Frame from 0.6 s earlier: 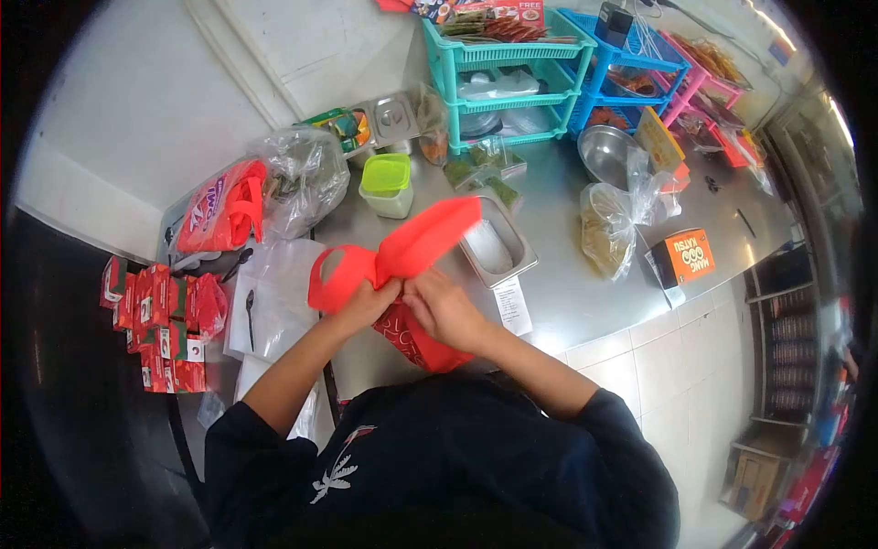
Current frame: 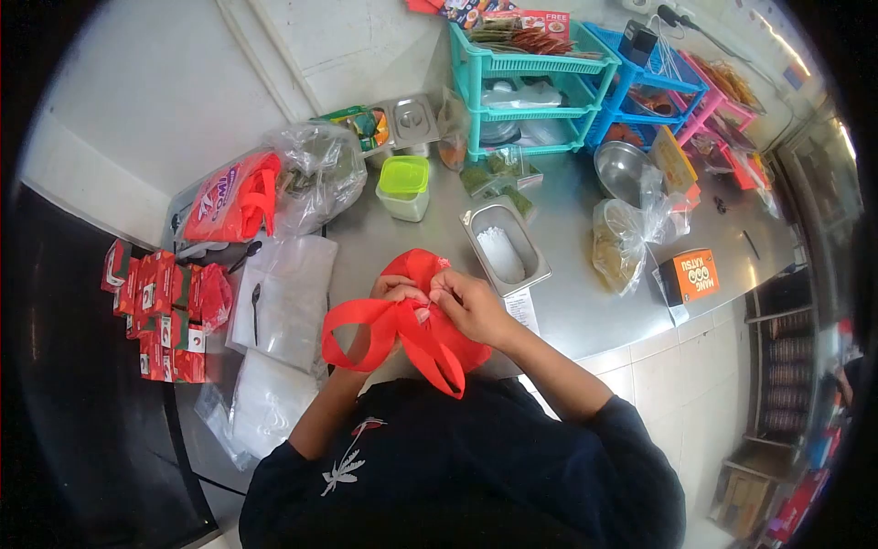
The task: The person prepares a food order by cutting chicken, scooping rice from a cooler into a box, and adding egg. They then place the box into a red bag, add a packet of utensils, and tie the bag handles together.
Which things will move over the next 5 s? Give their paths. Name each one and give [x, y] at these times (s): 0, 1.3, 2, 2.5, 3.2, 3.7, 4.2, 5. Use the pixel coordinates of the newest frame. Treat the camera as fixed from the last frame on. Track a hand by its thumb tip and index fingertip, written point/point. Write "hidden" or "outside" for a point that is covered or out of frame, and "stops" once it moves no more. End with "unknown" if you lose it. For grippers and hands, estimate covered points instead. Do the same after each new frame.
red fabric bag with handles: [428, 313] [427, 316] [432, 315] [431, 317] [429, 308] [436, 318] [424, 314] [405, 334]
left hand: [426, 312]/[423, 303] [428, 313]/[423, 313] [427, 317]/[421, 310] [420, 304]/[418, 290] [416, 291]/[419, 274] [423, 284]/[423, 282] [410, 278]/[416, 286] [368, 349]/[328, 334]
right hand: [436, 295]/[440, 294] [443, 297]/[432, 293] [440, 304]/[439, 294] [452, 310]/[449, 296] [445, 331]/[448, 322] [433, 333]/[443, 314] [443, 339]/[447, 325] [682, 204]/[699, 187]

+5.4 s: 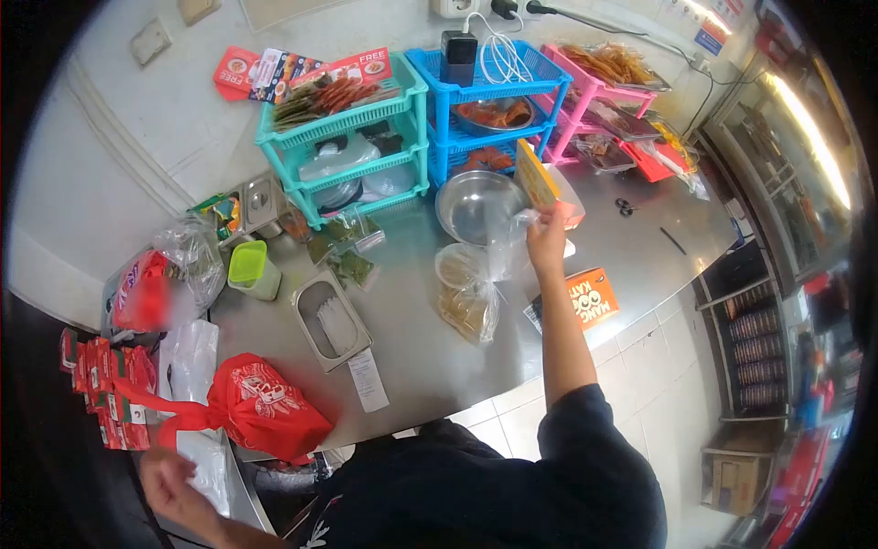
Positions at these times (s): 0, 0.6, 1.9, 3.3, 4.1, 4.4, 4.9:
red fabric bag with handles: [263, 406] [263, 406] [263, 406] [247, 414] [248, 421] [236, 389] [248, 448]
clear plastic bag of soup: [471, 288] [451, 283] [301, 468] [264, 415] stops
left hand: [162, 460]/[177, 466] [450, 296]/[421, 249] [254, 448]/[239, 431] [166, 448]/[159, 438] [184, 432]/[167, 406] [182, 453]/[179, 428] [160, 433]/[179, 423]
right hand: [532, 220]/[543, 211] [495, 284]/[492, 265] [282, 490]/[291, 488] [160, 435]/[159, 422] [156, 496]/[149, 488] [149, 466]/[146, 462] [125, 436]/[124, 415]

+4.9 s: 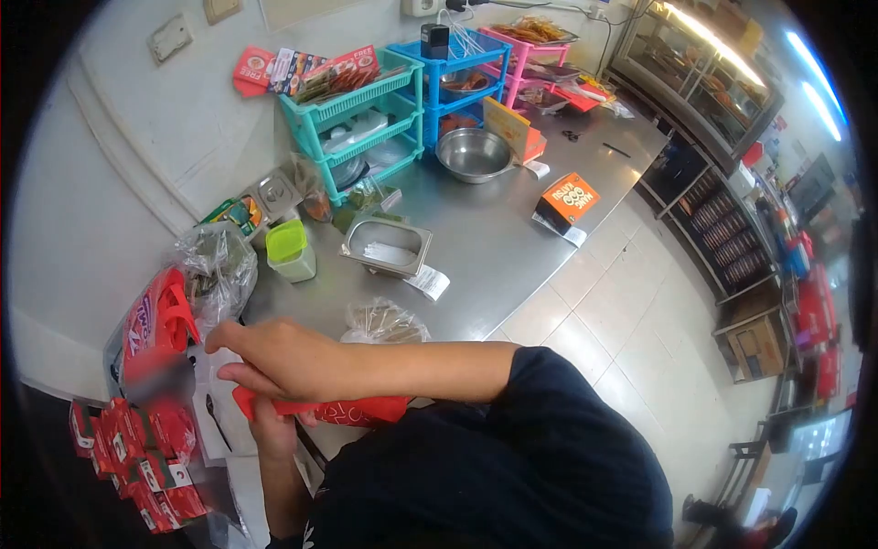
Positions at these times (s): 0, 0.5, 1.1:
red fabric bag with handles: [350, 409] [352, 409] [297, 411]
left hand: [264, 387]/[287, 368] [294, 386]/[294, 363] [255, 372]/[270, 351]
right hand: [228, 381]/[224, 350] [211, 417]/[202, 384] [246, 380]/[249, 373]

